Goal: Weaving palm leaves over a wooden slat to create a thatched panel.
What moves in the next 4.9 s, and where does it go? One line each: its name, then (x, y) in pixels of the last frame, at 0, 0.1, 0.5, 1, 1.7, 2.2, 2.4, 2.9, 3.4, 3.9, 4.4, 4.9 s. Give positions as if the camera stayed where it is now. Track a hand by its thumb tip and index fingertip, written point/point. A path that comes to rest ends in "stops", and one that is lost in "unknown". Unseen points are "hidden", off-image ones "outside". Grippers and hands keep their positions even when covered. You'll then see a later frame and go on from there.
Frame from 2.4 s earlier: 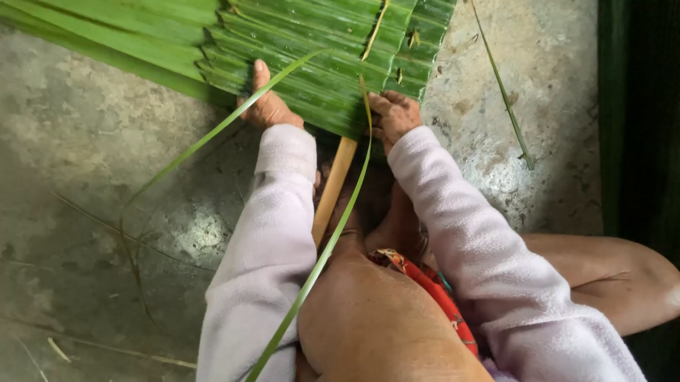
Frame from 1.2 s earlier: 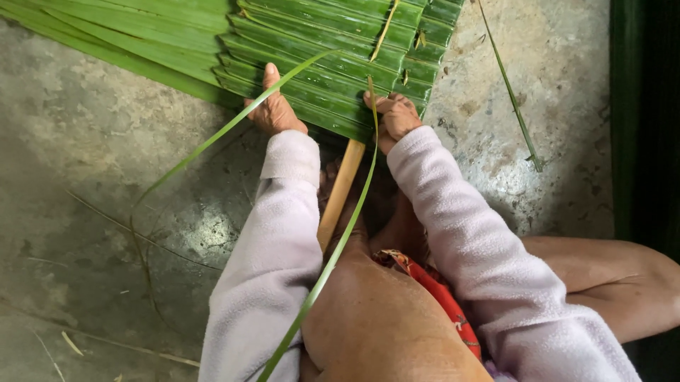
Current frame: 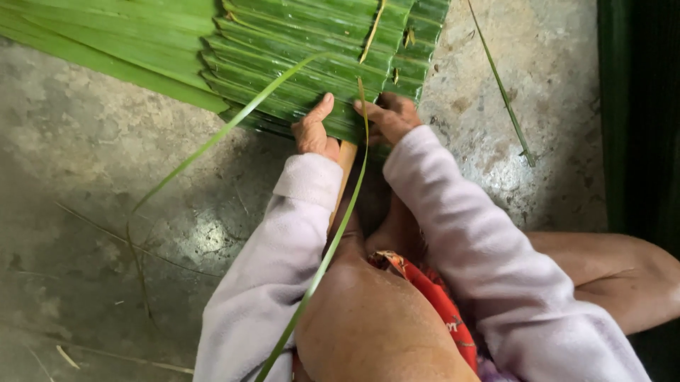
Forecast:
long green stitching strip: (218, 136) (218, 136) (218, 136) (218, 136) (236, 147) (309, 10) (40, 57) (424, 56) (422, 68) (423, 71) (399, 89) (430, 52)
left hand: (334, 94)/(320, 97) (327, 97)/(315, 100) (330, 98)/(325, 96) (332, 105)/(329, 100) (333, 106)/(335, 104) (332, 106)/(334, 109) (325, 103)/(325, 100) (335, 92)/(323, 93) (328, 92)/(322, 93) (333, 90)/(317, 91) (326, 92)/(318, 94) (324, 97)/(322, 91)
right hand: (352, 102)/(369, 104) (376, 91)/(393, 87) (354, 70)/(346, 47) (342, 76)/(326, 36) (341, 60)/(340, 58) (317, 35)/(327, 36) (365, 25)/(362, 30) (393, 113)/(396, 108) (394, 132)/(395, 127) (412, 128)/(407, 123) (403, 152)/(402, 152) (387, 86)/(390, 86)

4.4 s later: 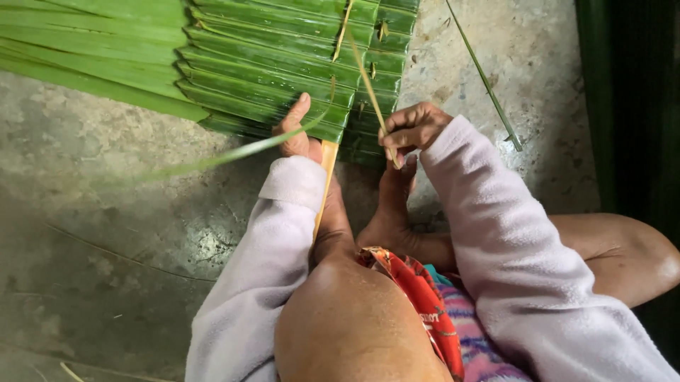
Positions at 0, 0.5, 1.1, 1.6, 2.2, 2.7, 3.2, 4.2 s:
long green stitching strip: (367, 80) (390, 39) (383, 31) (370, 34) (285, 87) (296, 91) (293, 80) (321, 39)
right hand: (387, 143)/(387, 143) (362, 80)/(365, 79) (342, 78)/(345, 70) (342, 78)/(334, 73) (341, 73)/(335, 77) (344, 87)/(343, 85) (334, 76)/(332, 74) (338, 75)/(332, 73)

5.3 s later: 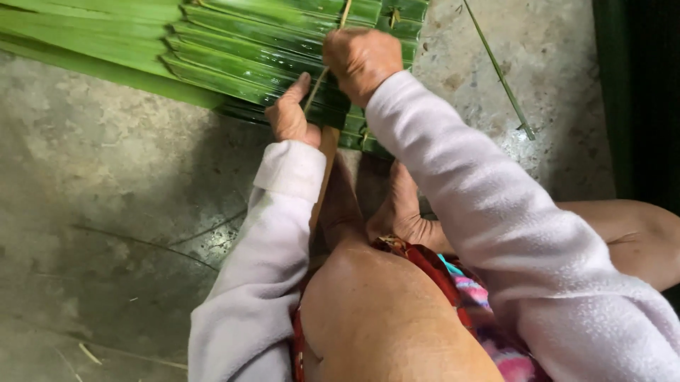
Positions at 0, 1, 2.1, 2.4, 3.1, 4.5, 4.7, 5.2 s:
palm leaf panel on a wooden slat: (278, 48) (291, 41) (276, 45) stops
long green stitching strip: hidden (343, 11) (340, 10) (339, 14) (356, 10) hidden (353, 14) (91, 114)
left hand: (301, 78)/(305, 81) (323, 69)/(312, 70) (313, 72)/(312, 67) (311, 68)/(312, 67) (319, 72)/(316, 71) (310, 70)/(310, 87) (316, 70)/(310, 68) (320, 67)/(316, 71)
right hand: (330, 55)/(337, 58) (362, 90)/(357, 76) (347, 53)/(353, 45) (348, 49)/(356, 48) (352, 43)/(357, 46) unknown

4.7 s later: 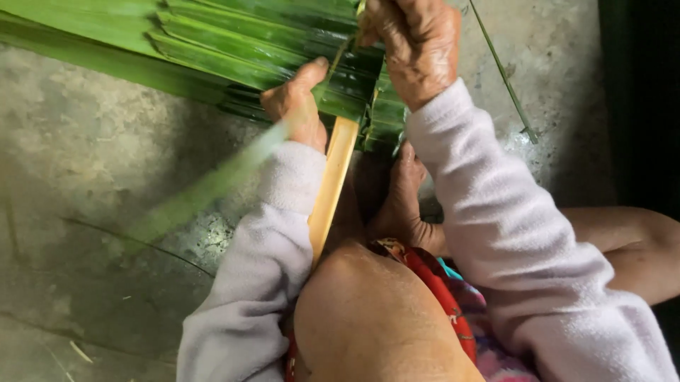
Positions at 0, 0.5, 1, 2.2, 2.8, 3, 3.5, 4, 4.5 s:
palm leaf panel on a wooden slat: (273, 42) (277, 42) (276, 41) (289, 30) (302, 35) (300, 35) (301, 37) (308, 39) (307, 41)
long green stitching strip: (361, 11) (81, 106) (93, 143) outside (214, 50) (237, 45) (223, 49) (221, 38) (222, 41)
right hand: (372, 6)/(365, 8) (372, 13)/outside (366, 19)/(361, 22) (374, 59)/(375, 47) (360, 123)/(353, 113) (377, 139)/(375, 114) (362, 122)/(362, 124) (369, 115)/(366, 96) (360, 113)/(359, 90)

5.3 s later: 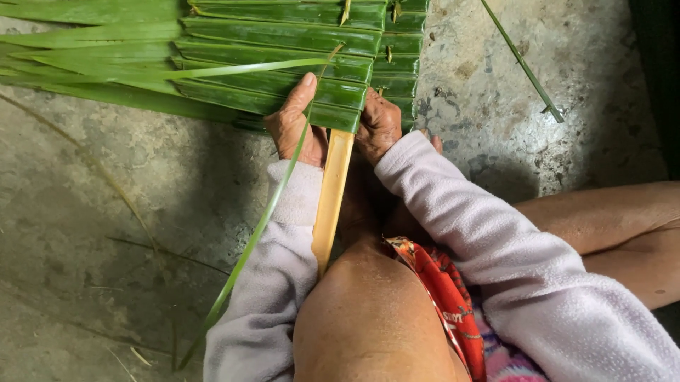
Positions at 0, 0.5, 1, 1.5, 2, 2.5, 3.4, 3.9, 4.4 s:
palm leaf panel on a wooden slat: (282, 53) (283, 52) (297, 44) (282, 48) (278, 54) (294, 46) (283, 48) (279, 49) (277, 55)
long green stitching strip: (263, 221) (263, 221) (263, 221) (263, 221) (263, 221) (263, 221) (263, 221) (263, 221) (252, 205)
long green stitching strip: (202, 72) (199, 75) (202, 73) (191, 75) (187, 81) (181, 86) (298, 136) (196, 75) (79, 118)
left hand: (310, 83)/(302, 82) (311, 82)/(298, 80) (319, 79)/(300, 76) (309, 81)/(291, 77) (308, 75)/(290, 75) (321, 82)/(321, 81) (309, 72)/(315, 81) (310, 70)/(312, 75) (322, 75)/(313, 66)
right hand: (331, 114)/(335, 107) (334, 107)/(338, 107) (335, 106)/(340, 104) (326, 102)/(328, 98) (341, 100)/(342, 97) (334, 91)/(336, 95) (296, 209)/(299, 196) (311, 174)/(312, 170) (245, 102)/(252, 99)

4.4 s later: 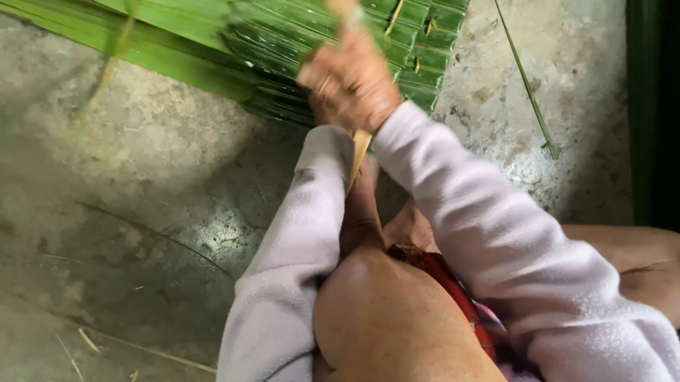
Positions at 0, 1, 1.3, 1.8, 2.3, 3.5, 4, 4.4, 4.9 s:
long green stitching strip: (289, 181) (268, 145) (206, 115) (316, 82) (331, 81) (263, 141) (344, 206) stops
long green stitching strip: (122, 42) (122, 42) (335, 137) (350, 104) stops
left hand: (353, 71)/(344, 60) (340, 72)/(339, 76) (344, 70)/(344, 73) (343, 80)/(344, 90) (344, 83)/(349, 90) (341, 84)/(340, 92) (323, 83)/(335, 101) (337, 82)/(326, 88) (328, 80)/(329, 88)
right hand: (301, 73)/(306, 73) (262, 180)/(232, 145) (281, 217)/(258, 220) (339, 68)/(335, 61) (336, 57)/(337, 59) (347, 126)/(343, 126) (349, 159)/(349, 114) (350, 130)/(352, 132) (342, 135)/(345, 111)

